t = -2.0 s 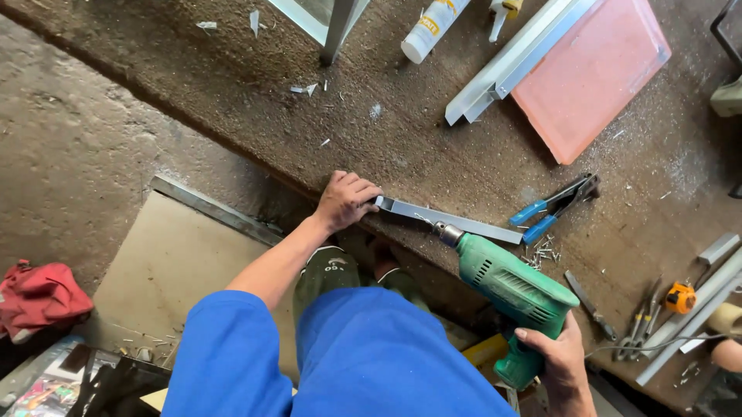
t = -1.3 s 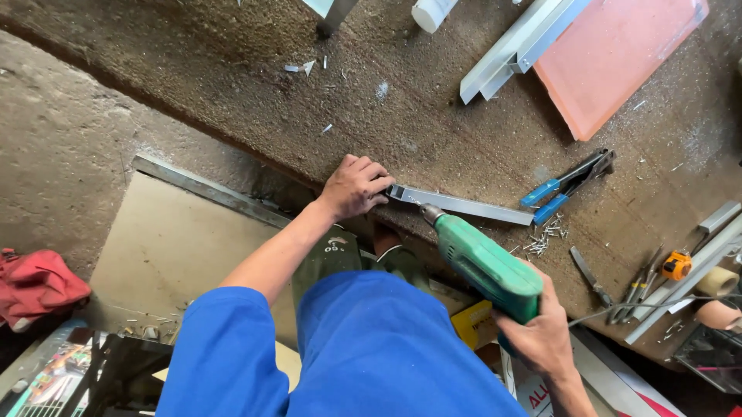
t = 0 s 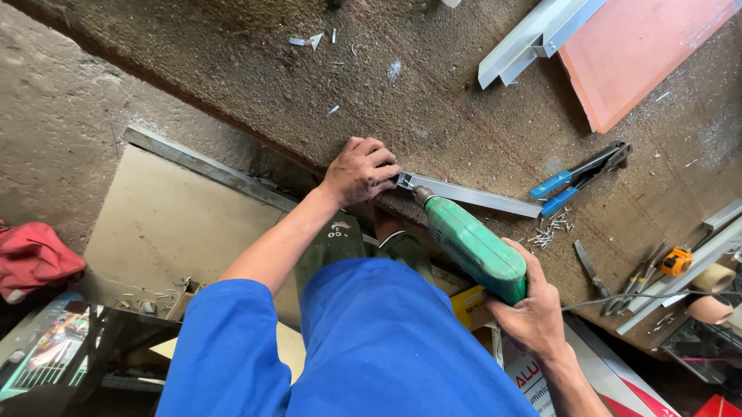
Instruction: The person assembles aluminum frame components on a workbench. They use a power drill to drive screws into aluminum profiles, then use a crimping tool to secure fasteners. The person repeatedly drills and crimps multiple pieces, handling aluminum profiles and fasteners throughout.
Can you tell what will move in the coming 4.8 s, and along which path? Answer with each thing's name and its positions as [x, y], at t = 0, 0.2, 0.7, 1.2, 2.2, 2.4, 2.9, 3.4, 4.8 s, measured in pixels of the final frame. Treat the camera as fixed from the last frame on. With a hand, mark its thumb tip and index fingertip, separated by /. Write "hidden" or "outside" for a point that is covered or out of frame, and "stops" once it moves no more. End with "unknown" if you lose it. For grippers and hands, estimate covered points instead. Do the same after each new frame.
green power drill: [477, 249] [474, 248] [470, 242] [465, 242] [466, 239] [469, 240] [464, 240] [446, 240] [474, 219]
left hand: [395, 185]/[396, 171] [394, 185]/[396, 171] [393, 183]/[395, 171] [389, 192]/[399, 137] [398, 178]/[393, 175] stops
right hand: [493, 298]/[506, 242] [491, 296]/[504, 241] [489, 290]/[499, 237] [493, 295]/[489, 231] [506, 296]/[488, 226] [505, 296]/[491, 226] [501, 296]/[486, 228] [485, 300]/[462, 226] [500, 263]/[495, 202]

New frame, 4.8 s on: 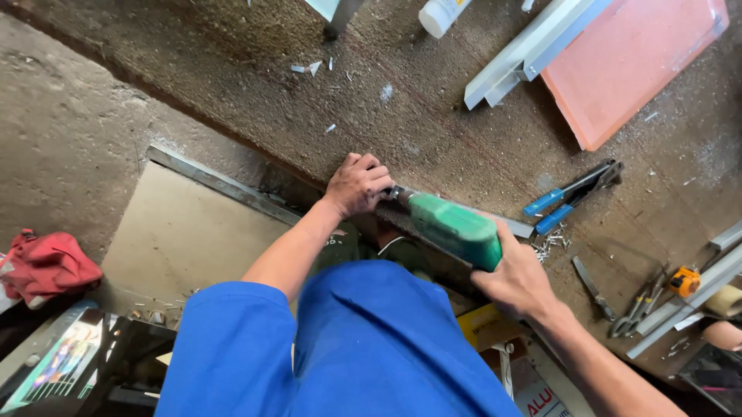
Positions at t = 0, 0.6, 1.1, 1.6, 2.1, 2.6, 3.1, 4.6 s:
green power drill: [457, 231] [655, 277] [673, 263] [732, 303] stops
blue-handled rivet gun: [574, 193] [574, 193] [574, 193] [627, 194] [616, 193] [699, 296] [686, 318] [657, 285]
small blind rivet: hidden hidden hidden hidden hidden hidden outside [732, 217]
left hand: [391, 191]/[386, 188] [395, 207]/[406, 170] [545, 240]/[548, 226] [620, 173]/[607, 172] [632, 198]/[622, 186] [694, 290]/[681, 299] [682, 315]/[668, 323] [708, 302]/[684, 320]
right hand: [481, 273]/[478, 215] [630, 295]/[629, 270] [625, 265]/[647, 281] [551, 223]/[564, 217] [562, 249]/[567, 244] [635, 222]/[624, 227] outside [601, 281]/[610, 225]

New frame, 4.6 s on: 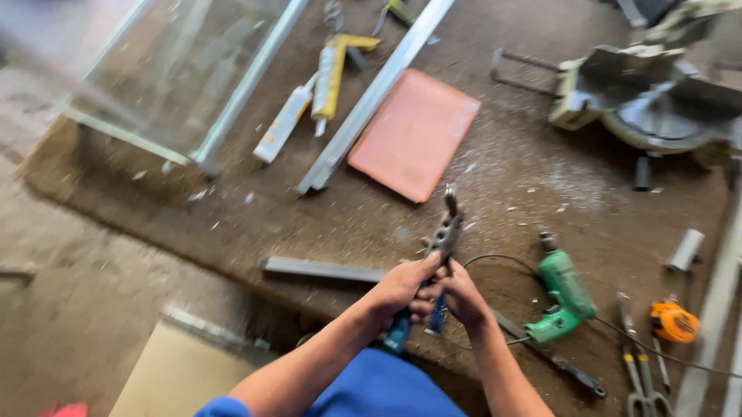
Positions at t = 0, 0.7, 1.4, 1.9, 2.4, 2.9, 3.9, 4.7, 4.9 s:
blue-handled rivet gun: [434, 264] [431, 270] [448, 263] [397, 224] [366, 241] [265, 229] [183, 210] [230, 223] [272, 227]
short aluminum tube: [329, 271] [349, 271] [360, 301] [290, 261] [265, 270] [158, 262] [97, 252] [149, 242] [185, 235]
small metal corner bracket: [264, 264] hidden hidden [274, 129] [251, 145] [155, 134] hidden hidden hidden
small blind rivet: [449, 189] [401, 215] [421, 209] [329, 148] [290, 164] hidden hidden hidden hidden
left hand: [439, 251]/[440, 278] [302, 247]/[270, 260] [285, 259]/[277, 254] [260, 175]/[281, 149] [239, 191]/[256, 163] [169, 179]/[176, 150] [97, 156]/[109, 141] [180, 150]/[189, 134] [202, 129]/[214, 120]
right hand: [428, 293]/[424, 243] [440, 280]/[420, 257] [460, 271]/[439, 248] [414, 273]/[379, 221] [383, 285]/[354, 221] [254, 259]/[244, 233] [150, 233]/[172, 224] [195, 238]/[211, 229] [240, 222]/[260, 231]

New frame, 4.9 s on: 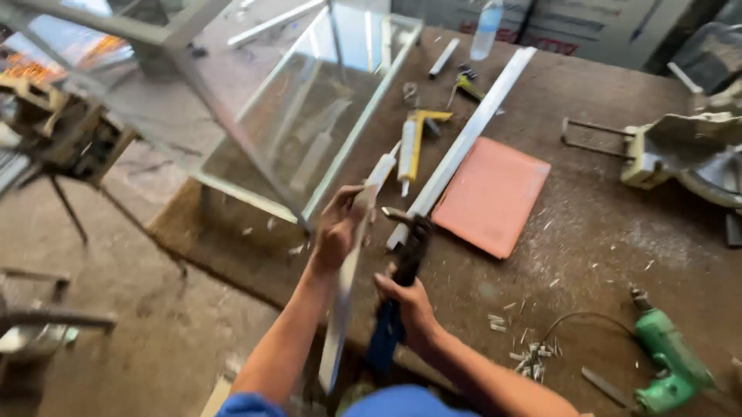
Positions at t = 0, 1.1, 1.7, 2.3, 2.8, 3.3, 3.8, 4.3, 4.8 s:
green power drill: [670, 357] [671, 349] [415, 326] [383, 325] [375, 316] stops
blue-handled rivet gun: [401, 284] [537, 284] stops
short aluminum tube: [345, 287] [420, 324] [418, 324] [405, 319] [395, 312] [387, 306] [378, 301] [369, 295] [373, 296]
left hand: [366, 200]/[372, 193] [345, 336]/[329, 314] [351, 322]/[349, 300] [353, 319]/[349, 304] [348, 311]/[349, 308] [347, 310]/[348, 309] [346, 309]/[346, 308] [354, 325]/[343, 278] [355, 320]/[351, 289]
right hand: [377, 278]/[390, 288] [684, 373]/[657, 362] [445, 375]/[442, 320] [400, 360]/[399, 315] [393, 347]/[390, 304] [393, 345]/[390, 305] [393, 351]/[387, 306] stops

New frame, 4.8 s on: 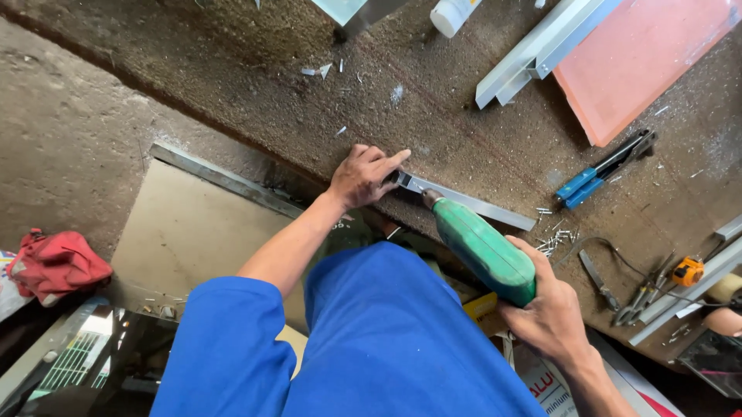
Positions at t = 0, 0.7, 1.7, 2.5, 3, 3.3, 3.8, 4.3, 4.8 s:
green power drill: [486, 250] [457, 230] [444, 232] [487, 228] [679, 265] [696, 256] [707, 270] stops
blue-handled rivet gun: [606, 167] [606, 167] [606, 167] [606, 167] [606, 167] [606, 167] [593, 145] [642, 253] [662, 287]
short aluminum tube: [467, 202] [467, 200] [470, 208] [470, 210] [435, 178] [451, 176] [459, 183] stops
small metal corner bracket: [403, 178] [405, 178] [401, 176] [400, 177] [371, 145] [377, 145] [389, 146] stops
small blind rivet: hidden hidden hidden hidden hidden hidden hidden [692, 214] [737, 247]
left hand: [397, 184]/[406, 151] [407, 178]/[400, 170] [395, 180]/[399, 171] [394, 181]/[399, 172] [367, 149]/[377, 139] [422, 161]/[438, 133] [579, 173]/[606, 123] [639, 292]/[655, 230] [657, 328]/[674, 262]
right hand: [510, 309]/[512, 243] [479, 287]/[480, 218] [477, 280]/[461, 214] [479, 257]/[486, 206] [608, 282]/[637, 247] [651, 259]/[642, 241] [586, 197]/[591, 193] [693, 217]/[694, 204] outside

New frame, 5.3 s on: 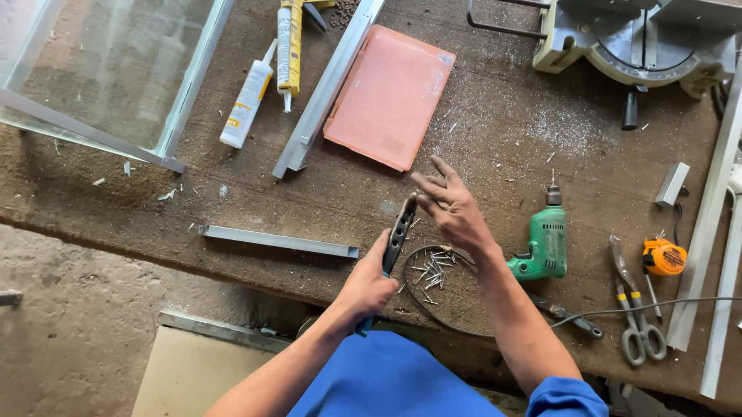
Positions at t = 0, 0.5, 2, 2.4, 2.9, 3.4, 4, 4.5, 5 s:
blue-handled rivet gun: [391, 255] [414, 232] [271, 202] [255, 201] [270, 195] [252, 198] [310, 220] [457, 164] [457, 164]
short aluminum tube: [281, 242] [281, 242] [111, 289] [145, 284] [137, 268] [117, 272] [188, 271] [271, 237] [310, 240]
left hand: [393, 291]/[392, 231] [396, 232]/[367, 193] [129, 183]/[127, 171] [154, 183]/[146, 183] [146, 179]/[135, 180] [115, 187]/[120, 173] [222, 186]/[215, 178] [325, 246]/[334, 233] [339, 253]/[348, 237]
right hand: [417, 200]/[411, 175] [421, 239]/[407, 227] [207, 242]/[212, 209] [196, 239]/[208, 191] [189, 224]/[210, 218] [190, 258]/[180, 207] [239, 225]/[253, 235] [445, 190]/[465, 176] [563, 256]/[570, 269]

